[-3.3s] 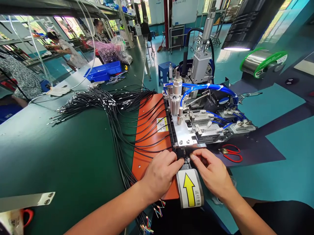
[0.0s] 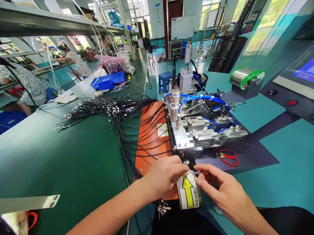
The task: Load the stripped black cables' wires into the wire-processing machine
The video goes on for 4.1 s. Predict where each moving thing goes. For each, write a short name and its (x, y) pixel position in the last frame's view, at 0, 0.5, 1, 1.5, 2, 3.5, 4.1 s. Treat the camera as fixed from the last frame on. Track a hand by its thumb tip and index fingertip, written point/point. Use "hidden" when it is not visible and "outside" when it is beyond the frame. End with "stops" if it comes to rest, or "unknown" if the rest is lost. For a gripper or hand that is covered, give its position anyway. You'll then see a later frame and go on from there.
black cable with stripped wires: (151, 165) (156, 158) (153, 161) stops
left hand: (183, 174)/(191, 174) (187, 170)/(191, 169) (185, 169)/(184, 171) (184, 169)/(185, 171) (184, 168)/(183, 170) (185, 171)/(187, 171) (186, 170)/(186, 170)
right hand: (197, 176)/(194, 170) (206, 178)/(204, 171) (202, 177)/(198, 166) (201, 176)/(197, 167) (202, 176)/(197, 167) (192, 161)/(192, 168) (201, 167)/(195, 167)

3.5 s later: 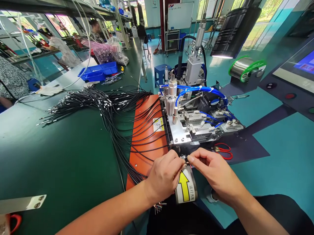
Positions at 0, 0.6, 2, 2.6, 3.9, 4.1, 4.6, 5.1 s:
right hand: (189, 157)/(189, 164) (198, 163)/(192, 162) (192, 164)/(187, 163) (191, 163)/(185, 163) (191, 164)/(186, 165) (195, 161)/(191, 161) (194, 159)/(193, 169) (192, 159)/(191, 170)

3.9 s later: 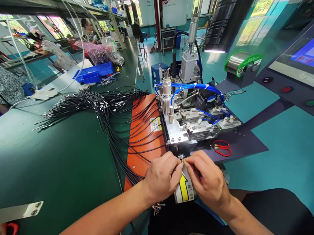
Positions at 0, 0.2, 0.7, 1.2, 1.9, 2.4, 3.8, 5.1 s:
left hand: (180, 166)/(179, 168) (180, 166)/(180, 167) (180, 166)/(180, 168) (180, 166)/(179, 168) (181, 165)/(180, 166) (186, 166)/(181, 163) (175, 162)/(181, 158) (175, 162)/(181, 159)
right hand: (189, 164)/(184, 165) (193, 160)/(189, 160) (191, 158)/(191, 168) (190, 158)/(189, 169) (191, 160)/(189, 166) (189, 157)/(190, 168) (187, 153)/(185, 159) (191, 155)/(188, 153)

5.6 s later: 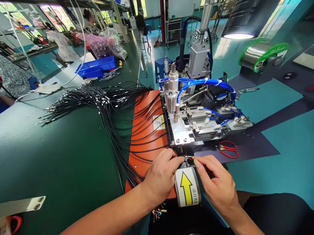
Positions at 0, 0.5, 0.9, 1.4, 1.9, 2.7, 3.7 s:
right hand: (197, 164)/(192, 161) (196, 161)/(191, 156) (195, 160)/(191, 156) (195, 157)/(191, 156) (189, 153)/(189, 160) (190, 158)/(190, 164) (191, 153)/(190, 158)

